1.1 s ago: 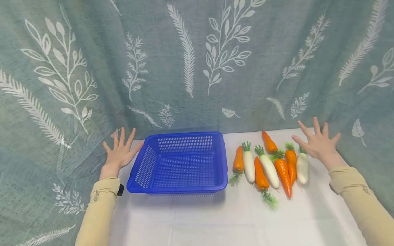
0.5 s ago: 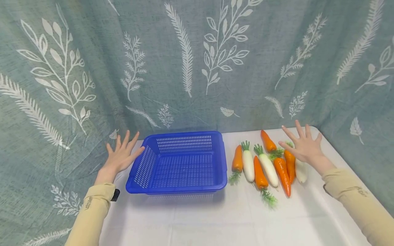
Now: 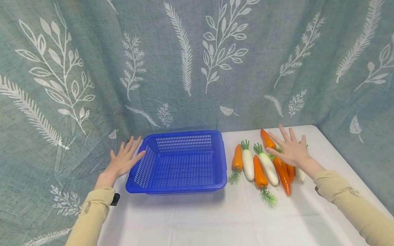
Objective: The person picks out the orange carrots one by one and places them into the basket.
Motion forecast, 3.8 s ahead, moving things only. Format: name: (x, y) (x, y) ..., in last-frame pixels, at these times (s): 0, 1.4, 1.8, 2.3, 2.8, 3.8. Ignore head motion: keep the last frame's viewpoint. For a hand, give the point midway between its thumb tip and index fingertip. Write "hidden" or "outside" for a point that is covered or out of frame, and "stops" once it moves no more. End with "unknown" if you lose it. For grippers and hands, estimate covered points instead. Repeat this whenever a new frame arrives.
left hand: (137, 144) (138, 152) (138, 152) (138, 155) (137, 156) unknown
right hand: (258, 141) (242, 155) (242, 157) (244, 160) (247, 164) (247, 164)

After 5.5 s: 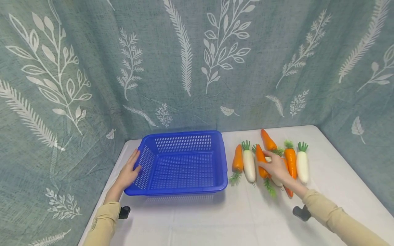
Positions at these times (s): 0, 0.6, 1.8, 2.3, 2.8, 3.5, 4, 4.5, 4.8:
orange carrot with green leaves: (262, 163) (263, 151) (248, 148) (238, 148) (228, 147) (213, 150) (208, 150) (203, 152) (200, 157)
right hand: (251, 155) (253, 145) (239, 142) (229, 142) (219, 141) (206, 144) (201, 143) (196, 147) (192, 151)

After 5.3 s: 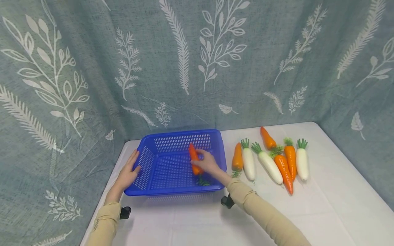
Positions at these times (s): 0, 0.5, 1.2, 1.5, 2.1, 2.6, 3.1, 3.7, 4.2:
orange carrot with green leaves: (195, 161) (191, 168) (189, 170) stops
right hand: (186, 155) (182, 162) (180, 167) (180, 168) (180, 168) (181, 166) (182, 165) stops

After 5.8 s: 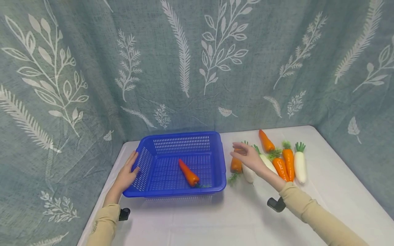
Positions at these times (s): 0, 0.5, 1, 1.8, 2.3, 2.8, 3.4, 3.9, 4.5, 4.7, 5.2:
orange carrot with green leaves: (236, 161) (236, 161) (236, 161) (235, 157) (234, 157) (234, 157) (235, 157) (238, 153) (240, 141) (242, 137) (238, 137)
right hand: (223, 148) (230, 148) (226, 154) (225, 158) (225, 158) (225, 158) (227, 158) (230, 153) (233, 142) (234, 139) (231, 139)

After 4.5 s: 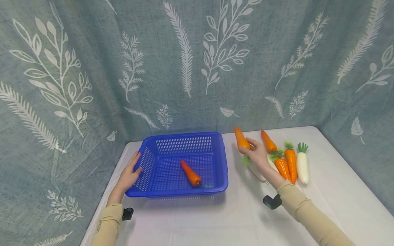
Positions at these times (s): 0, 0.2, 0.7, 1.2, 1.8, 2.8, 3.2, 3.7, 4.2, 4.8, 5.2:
orange carrot with green leaves: (242, 141) (243, 137) (240, 137) (233, 139) (222, 141) (204, 148) (201, 151) (198, 154) (197, 160) (197, 167) (197, 169)
right hand: (235, 142) (236, 139) (233, 139) (227, 140) (217, 143) (199, 151) (196, 152) (193, 156) (190, 159) (190, 166) (190, 168)

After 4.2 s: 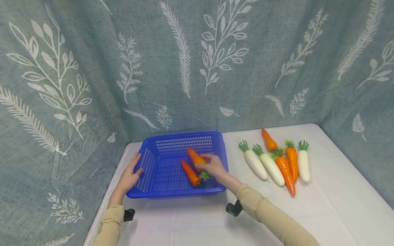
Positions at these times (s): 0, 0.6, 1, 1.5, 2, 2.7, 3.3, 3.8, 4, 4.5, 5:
orange carrot with green leaves: (198, 161) (197, 168) (197, 169) (196, 174) stops
right hand: (191, 160) (190, 166) (191, 169) (191, 175) (192, 175) (193, 175) (192, 168) (189, 164) (189, 163) (188, 162) (196, 162)

